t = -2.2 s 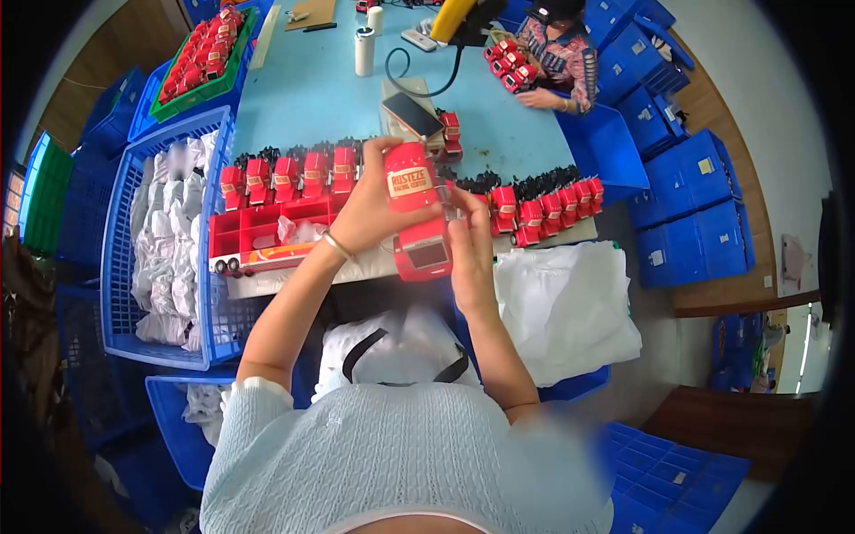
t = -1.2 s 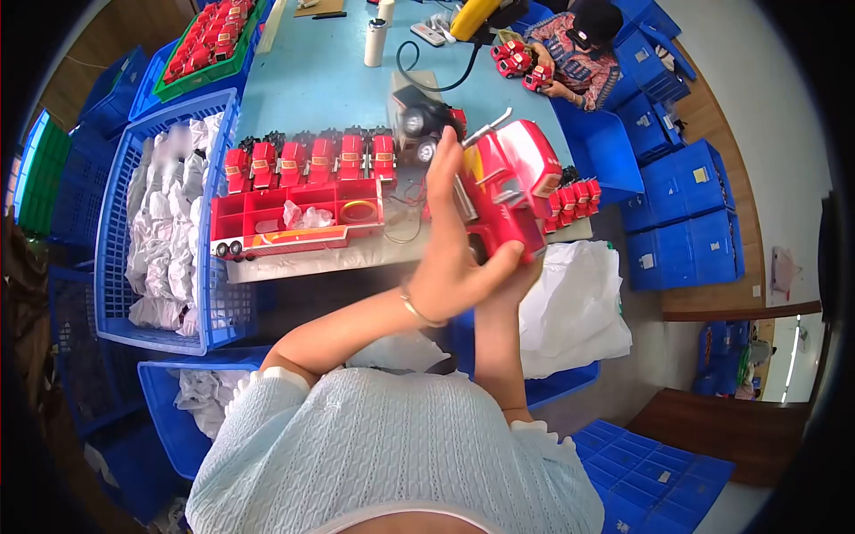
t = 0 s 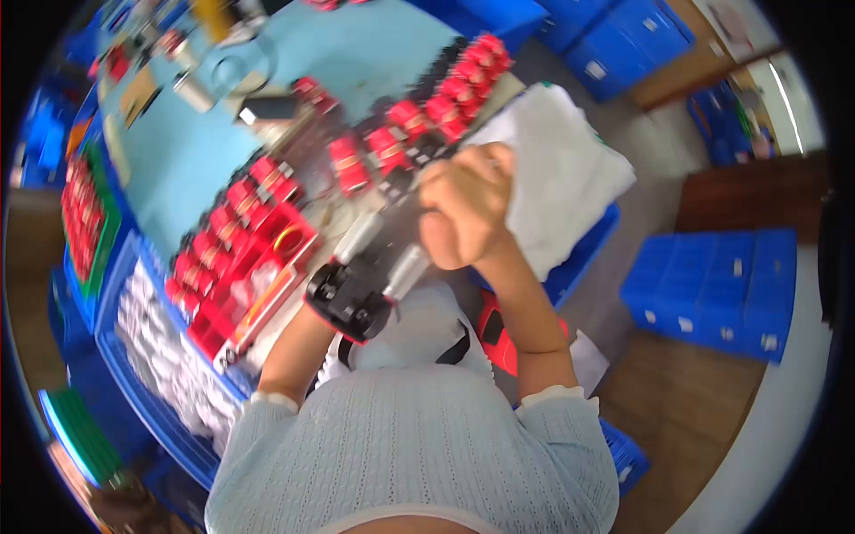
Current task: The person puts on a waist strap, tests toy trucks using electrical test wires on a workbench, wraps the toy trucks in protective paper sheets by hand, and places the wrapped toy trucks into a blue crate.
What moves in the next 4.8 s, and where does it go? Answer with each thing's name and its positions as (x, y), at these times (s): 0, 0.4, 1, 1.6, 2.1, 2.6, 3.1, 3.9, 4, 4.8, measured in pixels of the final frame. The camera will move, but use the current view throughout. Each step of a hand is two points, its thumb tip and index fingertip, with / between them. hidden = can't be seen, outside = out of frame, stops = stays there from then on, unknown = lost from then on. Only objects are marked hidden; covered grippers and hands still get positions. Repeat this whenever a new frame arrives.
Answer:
red toy truck cab: (381, 254) (530, 181) (517, 189) hidden hidden hidden hidden hidden hidden hidden
white wrapping paper sheet: (554, 174) (554, 174) (548, 166) (469, 193) (409, 186) (332, 241) (259, 366) (186, 444) (197, 447) (200, 410)
left hand: (370, 226)/(397, 210) (511, 164)/(516, 165) (512, 176)/(503, 176) (444, 183)/(434, 182) (273, 208)/(276, 201) (289, 283)/(314, 241) (235, 379)/(228, 361) (197, 460)/(206, 469) (205, 462)/(215, 469) (218, 424)/(228, 426)
right hand: (425, 211)/(439, 195) (578, 168)/(603, 162) (609, 172)/(602, 169) (546, 226)/(520, 184) (493, 175)/(496, 135) (363, 276)/(348, 198) (274, 374)/(235, 347) (185, 451)/(184, 445) (189, 435)/(186, 435) (181, 411)/(176, 419)

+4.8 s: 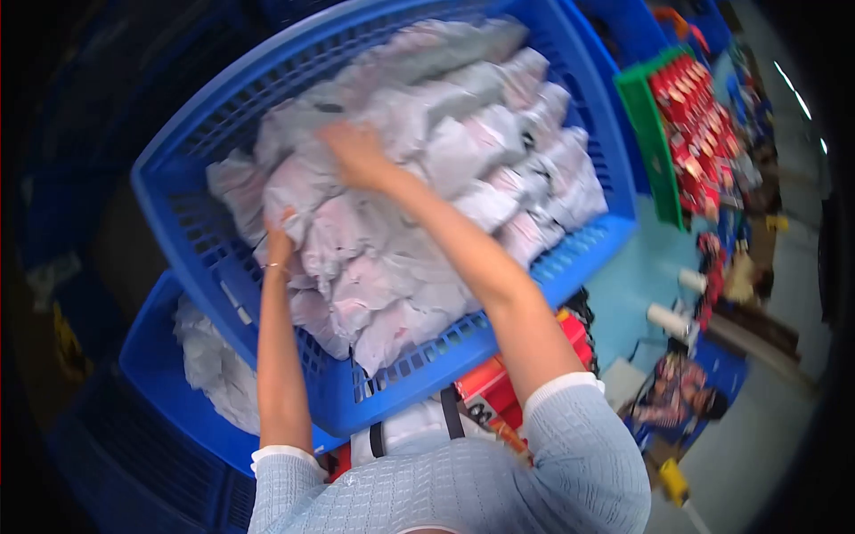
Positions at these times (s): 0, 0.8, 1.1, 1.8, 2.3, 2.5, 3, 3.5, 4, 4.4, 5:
red toy truck cab: hidden (563, 449) (561, 460) (550, 512) (567, 516) (558, 486) (594, 507) (598, 515) (594, 527) (589, 516) (557, 501)
electrical test wires with plug: (537, 438) (537, 438) (537, 438) (537, 438) (540, 440) (545, 471) (591, 529) (592, 522) outside (579, 522) (579, 522)
left hand: (291, 209)/(277, 206) (617, 509)/(613, 504) outside (533, 515)/(559, 500) (555, 520)/(572, 493) (550, 489)/(553, 466) (593, 505)/(587, 501) (598, 514)/(590, 512) (589, 532)/(598, 508) (587, 521)/(592, 499) (564, 491)/(563, 482)
right hand: (344, 164)/(323, 136) (562, 452)/(566, 458) (561, 464)/(560, 470) (554, 488)/(560, 480) (529, 451)/(530, 448) (528, 487)/(523, 487) outside/(594, 531) (592, 526)/(598, 524) outside outside (537, 508)/(542, 506)

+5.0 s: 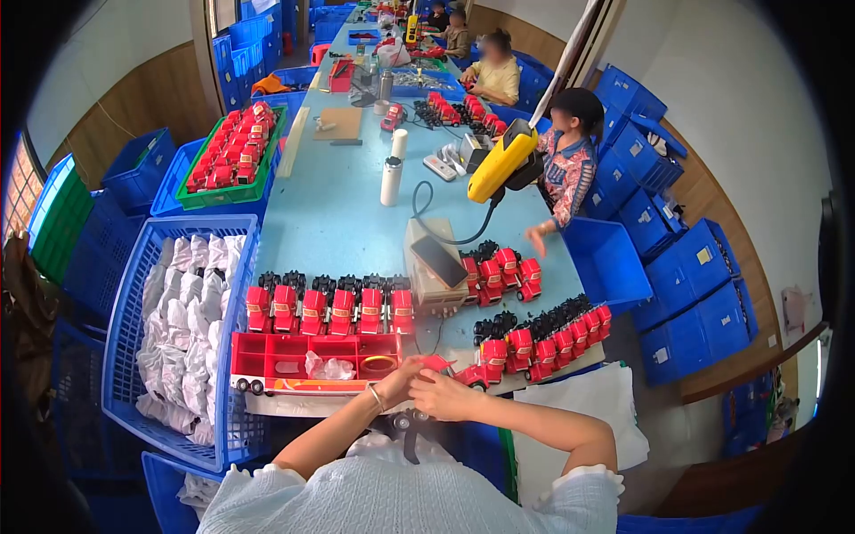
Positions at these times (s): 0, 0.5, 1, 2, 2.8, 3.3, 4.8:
red toy truck cab: (445, 378) (454, 391) (456, 392) (446, 393) (455, 398) (423, 340) (397, 322)
electrical test wires with plug: (427, 361) (427, 361) (427, 361) (427, 361) (427, 361) (444, 346) hidden
left hand: (421, 363)/(427, 358) (419, 372)/(419, 359) (388, 390)/(390, 366) (402, 363)/(400, 343) (402, 364)/(400, 338) (392, 349)/(418, 362) (359, 348)/(367, 327)
right hand: (428, 408)/(424, 401) (431, 423)/(427, 408) (437, 415)/(437, 403) (426, 412)/(426, 402) (434, 418)/(438, 407) (435, 380)/(433, 373) (395, 340)/(422, 317)

